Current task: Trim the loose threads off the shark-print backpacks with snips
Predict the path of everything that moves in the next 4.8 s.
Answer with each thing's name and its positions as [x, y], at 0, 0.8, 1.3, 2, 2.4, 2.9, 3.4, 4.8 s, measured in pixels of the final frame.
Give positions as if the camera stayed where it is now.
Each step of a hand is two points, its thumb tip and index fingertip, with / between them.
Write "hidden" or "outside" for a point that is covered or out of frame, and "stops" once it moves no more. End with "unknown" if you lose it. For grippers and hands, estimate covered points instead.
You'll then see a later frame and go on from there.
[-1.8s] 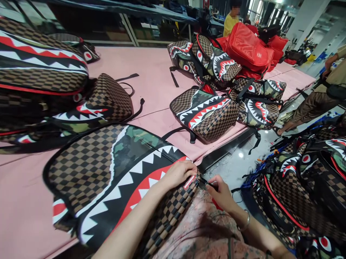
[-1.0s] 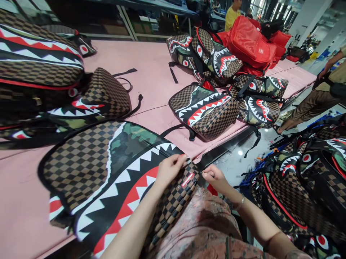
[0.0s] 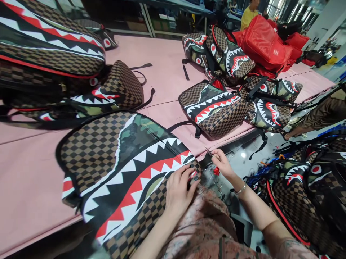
checkered shark-print backpack: [127, 180] [130, 179] [128, 180] [126, 179] [126, 181] [124, 182] [121, 183] [123, 181]
thread snips with red ribbon: [212, 155] [205, 163] [205, 165] [194, 174] [191, 178] [193, 181] [190, 191] [200, 161]
left hand: [196, 180]/[194, 171] [193, 168]/[194, 171] [172, 172]/[178, 177] [180, 184]/[182, 190] [178, 184]/[179, 192] [177, 183]/[180, 188] [177, 184]/[181, 188] [184, 172]/[186, 178]
right hand: [213, 157]/[212, 157] [205, 166]/[204, 165] [205, 166]/[204, 165] [196, 174]/[197, 173] [193, 180]/[195, 176] [195, 184]/[196, 182] [192, 195]/[191, 193] [200, 166]/[203, 163]

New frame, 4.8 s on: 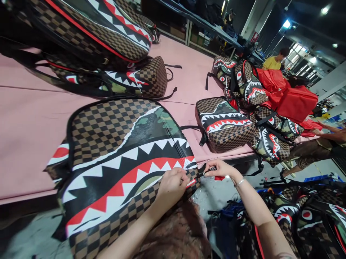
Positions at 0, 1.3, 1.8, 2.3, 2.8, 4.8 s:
checkered shark-print backpack: [127, 169] [70, 189] stops
thread snips with red ribbon: [205, 172] [206, 169] [202, 172] [202, 172] [202, 173] [199, 153]
left hand: [187, 178]/[186, 185] [140, 206]/[141, 207] [139, 205]/[141, 205] [138, 208]/[140, 206] [137, 208]/[140, 208] [140, 184]/[141, 192]
right hand: [205, 177]/[206, 174] [203, 177]/[205, 173] [196, 181]/[200, 177] [197, 181]/[200, 178] [195, 183]/[199, 180] [196, 150]/[193, 151]

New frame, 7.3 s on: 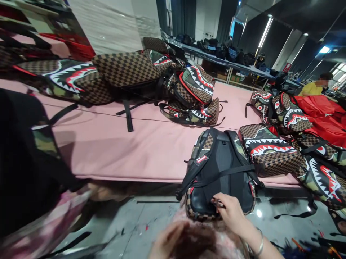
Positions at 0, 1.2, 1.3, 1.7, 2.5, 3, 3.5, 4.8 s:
checkered shark-print backpack: [221, 173] [232, 163] [233, 163] [237, 162] [242, 162] [241, 163] [241, 164] [230, 169]
thread snips with red ribbon: [218, 204] [208, 189] [208, 190] [207, 191] [209, 189] [206, 189] [208, 190] [197, 155]
left hand: [178, 217]/[181, 219] [196, 188]/[193, 192] [195, 186]/[192, 192] [195, 186]/[193, 193] [198, 192]/[193, 186] [199, 195]/[194, 186] [198, 194]/[194, 186] [202, 177]/[190, 167]
right hand: [218, 204]/[210, 204] [211, 191]/[209, 188] [210, 192]/[208, 189] [209, 194]/[208, 189] [210, 192]/[209, 190] [208, 193]/[208, 190] [210, 193]/[209, 191] [200, 159]/[200, 157]

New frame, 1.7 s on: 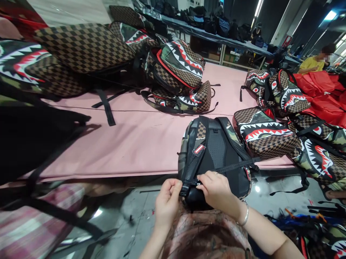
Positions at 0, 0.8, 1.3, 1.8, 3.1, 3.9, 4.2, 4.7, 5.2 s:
thread snips with red ribbon: [197, 183] [199, 181] [196, 181] [198, 182] [184, 146] [188, 163] [188, 164] [188, 158] [184, 164]
left hand: [181, 181]/[180, 187] [184, 187]/[181, 179] [186, 189]/[181, 180] [186, 188]/[181, 180] [190, 170]/[176, 160] [174, 175]/[176, 170] stops
right hand: [199, 186]/[198, 181] [200, 184]/[199, 182] [198, 185]/[198, 182] [200, 185]/[199, 183] [187, 151]/[187, 149] [191, 166]/[189, 163] [191, 166]/[189, 163] [190, 163]/[188, 160] [187, 165]/[186, 164]

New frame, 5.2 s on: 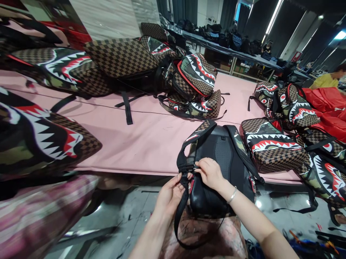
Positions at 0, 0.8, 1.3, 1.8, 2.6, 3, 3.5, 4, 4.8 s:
thread snips with red ribbon: [194, 168] [200, 163] [196, 167] [214, 194] [214, 203] [216, 205] [214, 181] [206, 197] [229, 202]
right hand: [196, 169]/[195, 168] [195, 167]/[196, 162] [189, 168]/[190, 170] [210, 198]/[210, 192] [210, 208]/[209, 207] [214, 208]/[213, 205] [207, 184]/[209, 188] [209, 206]/[208, 198] [223, 206]/[221, 200]

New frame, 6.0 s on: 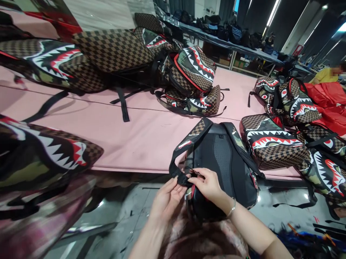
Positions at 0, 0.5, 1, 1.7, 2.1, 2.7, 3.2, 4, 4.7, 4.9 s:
thread snips with red ribbon: [197, 175] [193, 197] [194, 180] [192, 181] [204, 175] [199, 171] [211, 173] [215, 178] [212, 175] [212, 174]
left hand: [180, 181]/[180, 175] [182, 179]/[182, 177] [183, 181]/[184, 177] [183, 180]/[184, 178] [188, 180]/[187, 175] [187, 175]/[186, 171] [202, 182]/[198, 173] [192, 184]/[188, 178] [188, 185]/[189, 178] [192, 185]/[194, 177]
right hand: [192, 178]/[191, 173] [194, 196]/[187, 194] [193, 184]/[193, 176] [192, 183]/[192, 180] [195, 180]/[195, 174] [190, 182]/[192, 172] [202, 175]/[206, 182] [204, 178]/[209, 189] [200, 180]/[197, 182] [200, 179]/[199, 182]

